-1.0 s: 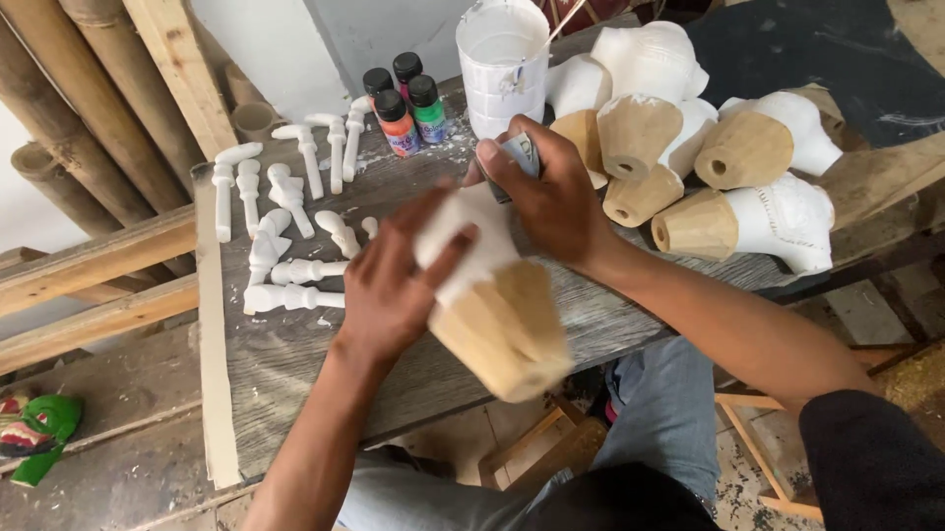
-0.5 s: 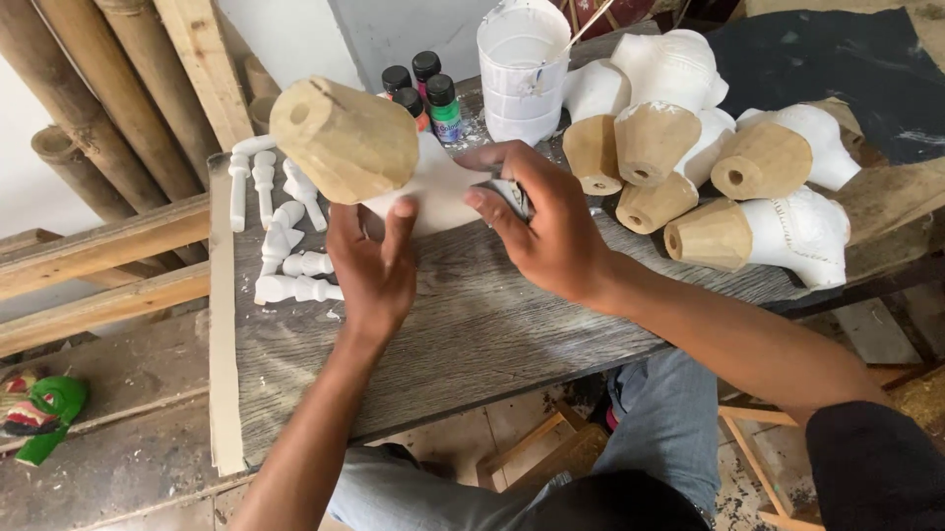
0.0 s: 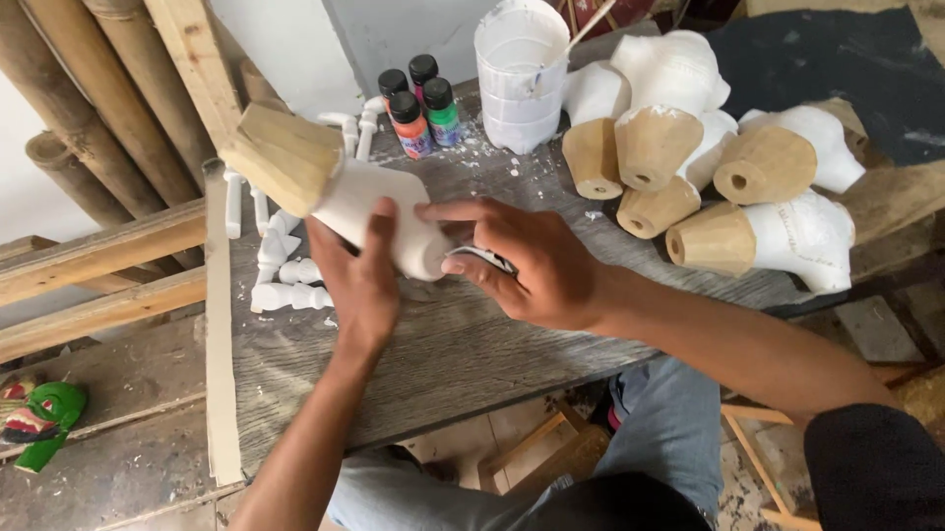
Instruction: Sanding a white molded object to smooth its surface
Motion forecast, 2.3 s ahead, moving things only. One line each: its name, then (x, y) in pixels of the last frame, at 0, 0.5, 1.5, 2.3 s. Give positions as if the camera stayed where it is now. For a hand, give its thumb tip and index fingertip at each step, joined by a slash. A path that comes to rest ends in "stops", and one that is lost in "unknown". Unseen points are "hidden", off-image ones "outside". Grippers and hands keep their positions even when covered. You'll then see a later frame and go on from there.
white and wood puppet torso: (343, 192) (422, 210) (449, 222) (460, 237)
folded gray sandpaper: (481, 258) (469, 245) (456, 246) (461, 220)
left hand: (390, 199)/(347, 184) (378, 210)/(423, 209) (416, 217)/(461, 228) (425, 216)/(469, 226)
right hand: (442, 260)/(482, 259) (456, 250)/(470, 251) (449, 238)/(472, 250) (459, 226)/(491, 248)

